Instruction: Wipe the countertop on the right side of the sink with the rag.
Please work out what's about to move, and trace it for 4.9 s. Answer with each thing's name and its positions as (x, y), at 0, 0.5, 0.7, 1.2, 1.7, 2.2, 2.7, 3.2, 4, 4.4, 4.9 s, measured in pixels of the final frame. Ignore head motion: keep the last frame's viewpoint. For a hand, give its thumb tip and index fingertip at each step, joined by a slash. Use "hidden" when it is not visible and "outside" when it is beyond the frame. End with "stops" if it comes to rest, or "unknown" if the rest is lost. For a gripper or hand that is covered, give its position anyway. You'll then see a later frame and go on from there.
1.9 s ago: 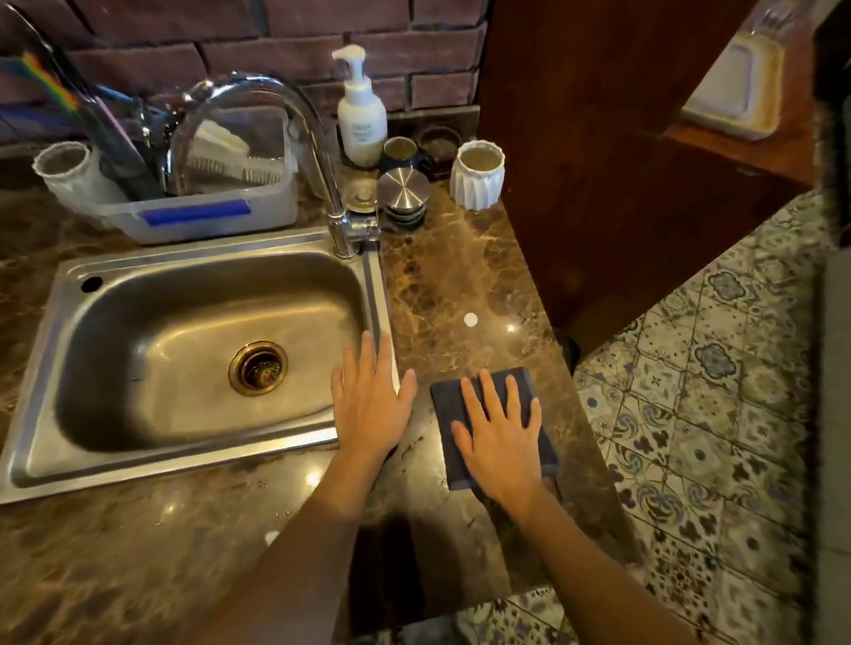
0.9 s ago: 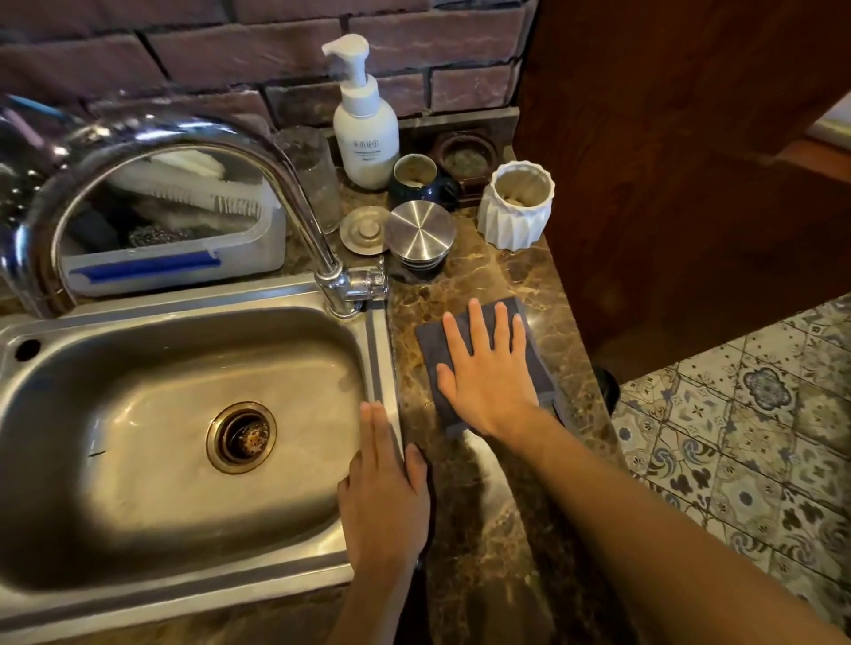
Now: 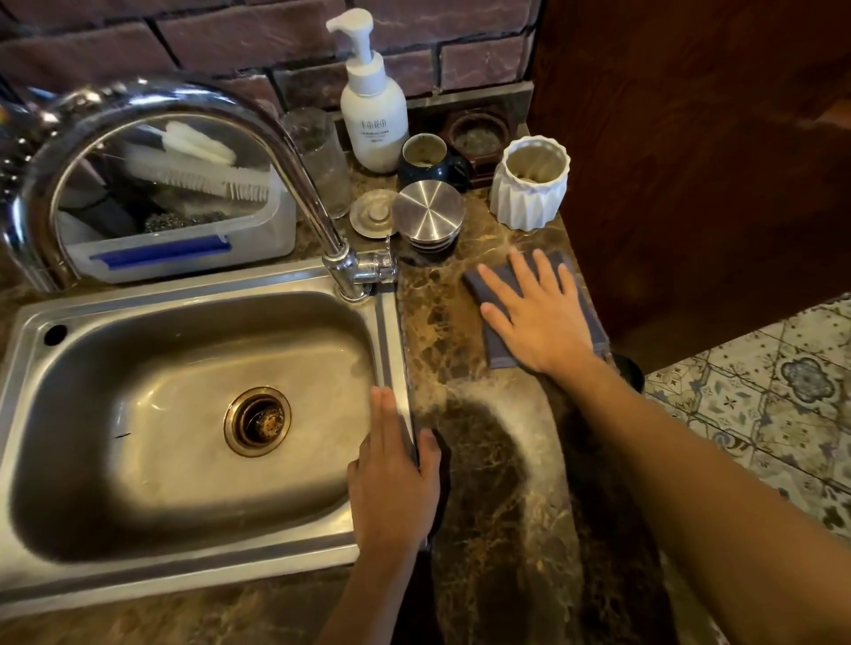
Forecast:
dark gray-blue rag: (535, 310) (447, 356) (492, 320) (459, 409) (577, 510) (582, 407) (473, 489) (624, 504) outside outside outside
left hand: (428, 432)/(389, 386) (424, 430)/(384, 385) (423, 430)/(385, 385) (415, 429)/(399, 388) (404, 429)/(387, 387) (408, 489)/(379, 458) (403, 479)/(375, 449) (401, 473)/(369, 436) (402, 630)/(381, 572) stops
right hand: (489, 302)/(489, 264) (399, 354)/(396, 311) (448, 307)/(447, 271) (413, 404)/(415, 356) (526, 485)/(543, 434) (538, 392)/(543, 348) (419, 481)/(422, 427) (581, 482)/(599, 432) outside/(466, 635) (599, 624)/(604, 555) outside/(487, 615)

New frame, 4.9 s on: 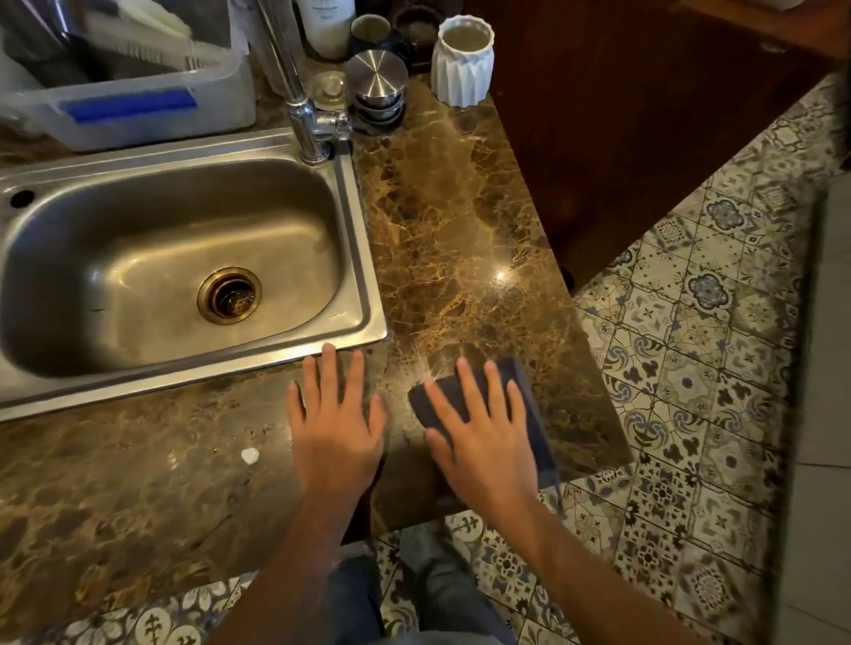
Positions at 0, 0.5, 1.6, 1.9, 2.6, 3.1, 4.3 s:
dark gray-blue rag: (481, 430) (574, 408) (399, 426) (400, 500) (322, 433) (350, 410) (151, 459)
left hand: (371, 394)/(350, 357) (368, 394)/(350, 357) (191, 492)/(161, 439) (197, 496)/(169, 444) (187, 494)/(158, 434) (195, 491)/(162, 434) (33, 545)/(15, 490)
right hand: (434, 427)/(437, 378) (531, 388)/(539, 348) (352, 412)/(368, 364) (360, 504)/(369, 450) (272, 443)/(273, 390) (302, 393)/(338, 350) (86, 453)/(116, 394)

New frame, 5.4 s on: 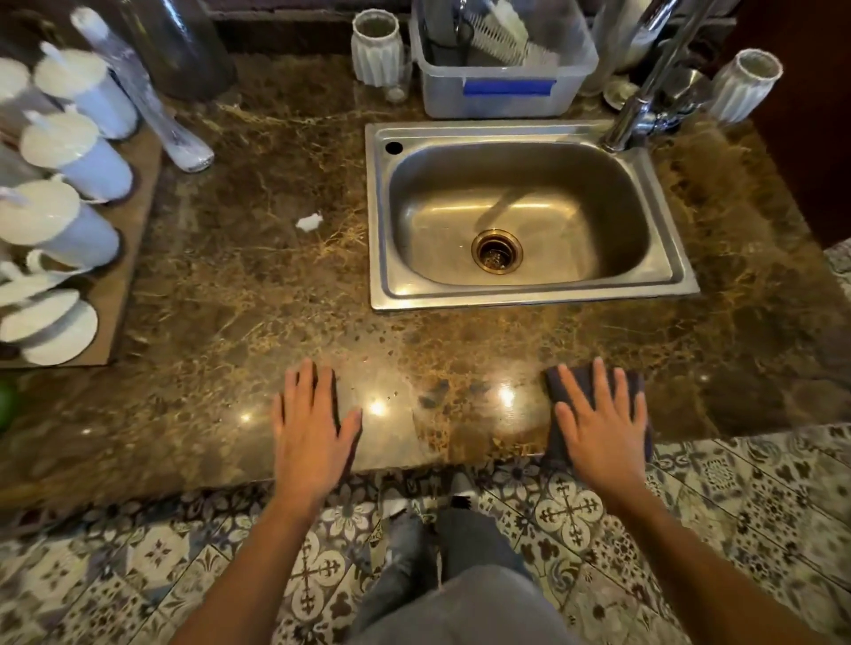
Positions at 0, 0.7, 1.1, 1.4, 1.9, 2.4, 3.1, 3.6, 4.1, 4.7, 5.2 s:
dark gray-blue rag: (598, 416) (433, 403) (484, 371) (323, 412) (392, 399) (128, 430) (106, 447) (191, 347) (185, 357) (265, 367) (264, 314)
left hand: (357, 404)/(322, 364) (324, 415)/(280, 380) (281, 418)/(259, 377) (218, 399)/(201, 362) (169, 417)/(169, 385) (42, 476)/(31, 453) outside (151, 426)/(131, 389) (157, 418)/(134, 395) (181, 421)/(158, 390) (199, 321)/(196, 301)
right hand: (564, 403)/(569, 367) (397, 432)/(378, 396) (449, 348)/(466, 316) (279, 414)/(288, 374) (352, 374)/(384, 343) (69, 466)/(61, 433) (48, 472)/(55, 428) (145, 358)/(141, 323) (142, 380)/(129, 345) (227, 380)/(228, 342) (226, 313)/(224, 282)

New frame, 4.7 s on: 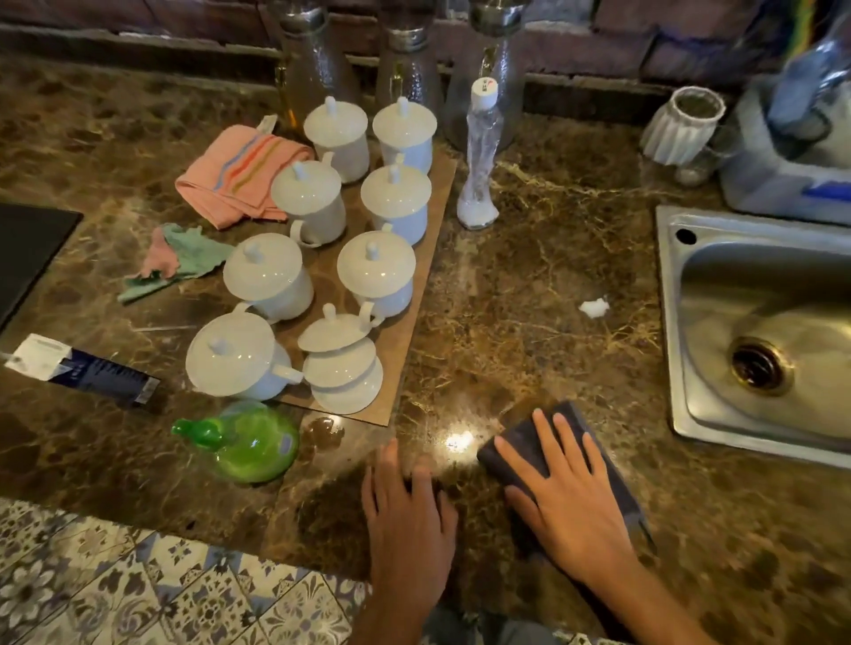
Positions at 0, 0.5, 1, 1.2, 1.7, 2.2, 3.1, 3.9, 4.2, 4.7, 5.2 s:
dark gray-blue rag: (558, 479) (552, 410) (479, 301) (476, 342) (522, 341) (630, 458) (604, 335) (585, 228) (541, 272) (493, 273) (599, 232)
left hand: (444, 507)/(428, 466) (476, 398)/(468, 371) (477, 398)/(458, 361) (481, 393)/(447, 358) (486, 388)/(455, 346) (520, 322)/(505, 300) (523, 317)/(498, 296) (531, 308)/(500, 279) (532, 304)/(503, 268) (515, 292)/(489, 262) (520, 297)/(489, 280)
right hand: (510, 480)/(507, 432) (510, 399)/(504, 359) (438, 297)/(437, 263) (442, 359)/(420, 325) (481, 332)/(477, 299) (578, 439)/(582, 400) (564, 320)/(571, 287) (550, 213)/(557, 188) (504, 270)/(503, 241) (468, 273)/(461, 255) (568, 223)/(571, 199)

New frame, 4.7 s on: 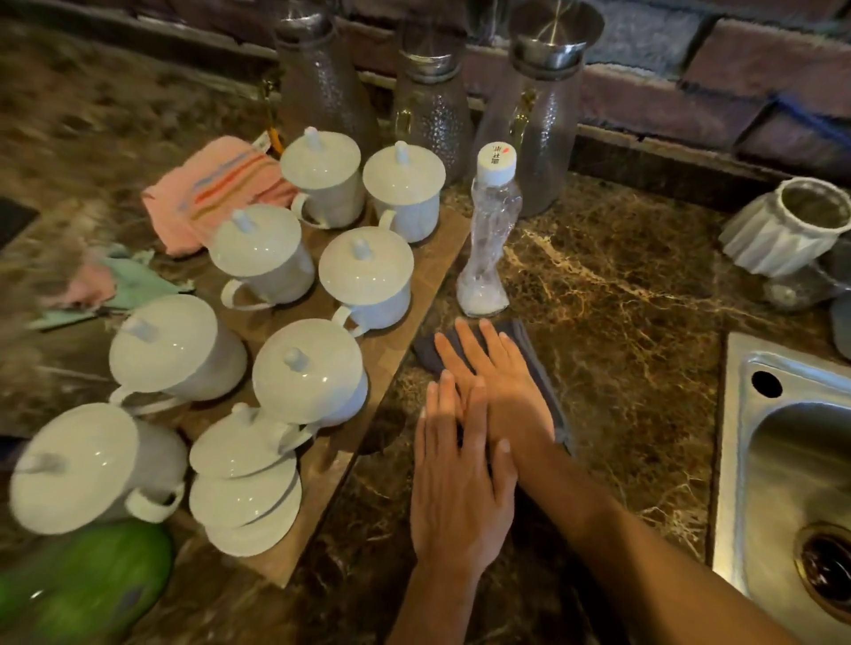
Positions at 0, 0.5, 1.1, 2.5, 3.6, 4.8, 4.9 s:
dark gray-blue rag: (488, 378) (644, 353) (611, 285) (736, 556) (747, 386) outside outside
left hand: (502, 433)/(478, 377) (511, 434)/(479, 391) (578, 367)/(543, 340) (684, 383)/(665, 349) (676, 382)/(663, 340) (755, 375)/(708, 333) (754, 374)/(709, 332)
right hand: (454, 375)/(454, 343) (602, 334)/(614, 297) (572, 278)/(564, 244) (694, 520)/(735, 473) (718, 371)/(740, 332) outside outside

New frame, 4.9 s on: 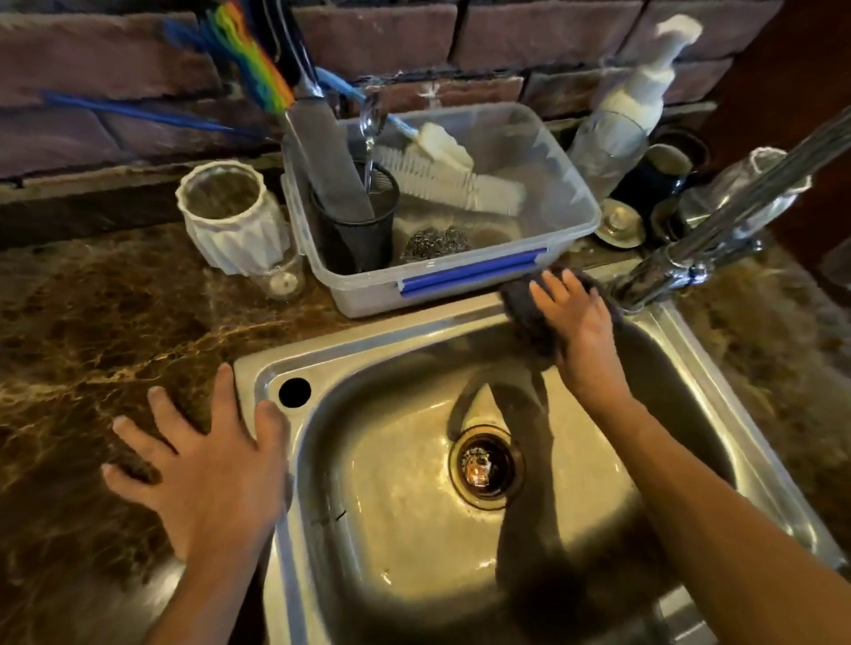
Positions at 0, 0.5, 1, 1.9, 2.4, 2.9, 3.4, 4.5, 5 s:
dark gray-blue rag: (555, 310) (385, 350) (564, 297) outside (292, 631) outside outside outside (775, 591)
left hand: (261, 402)/(220, 372) (256, 399)/(221, 377) (247, 402)/(218, 377) outside/(198, 564) outside/(202, 635) outside outside outside/(520, 642) outside/(538, 640)
right hand: (547, 334)/(537, 280) (389, 385)/(346, 345) (555, 304)/(560, 264) outside outside/(240, 617) outside outside outside (733, 624)/(685, 564)

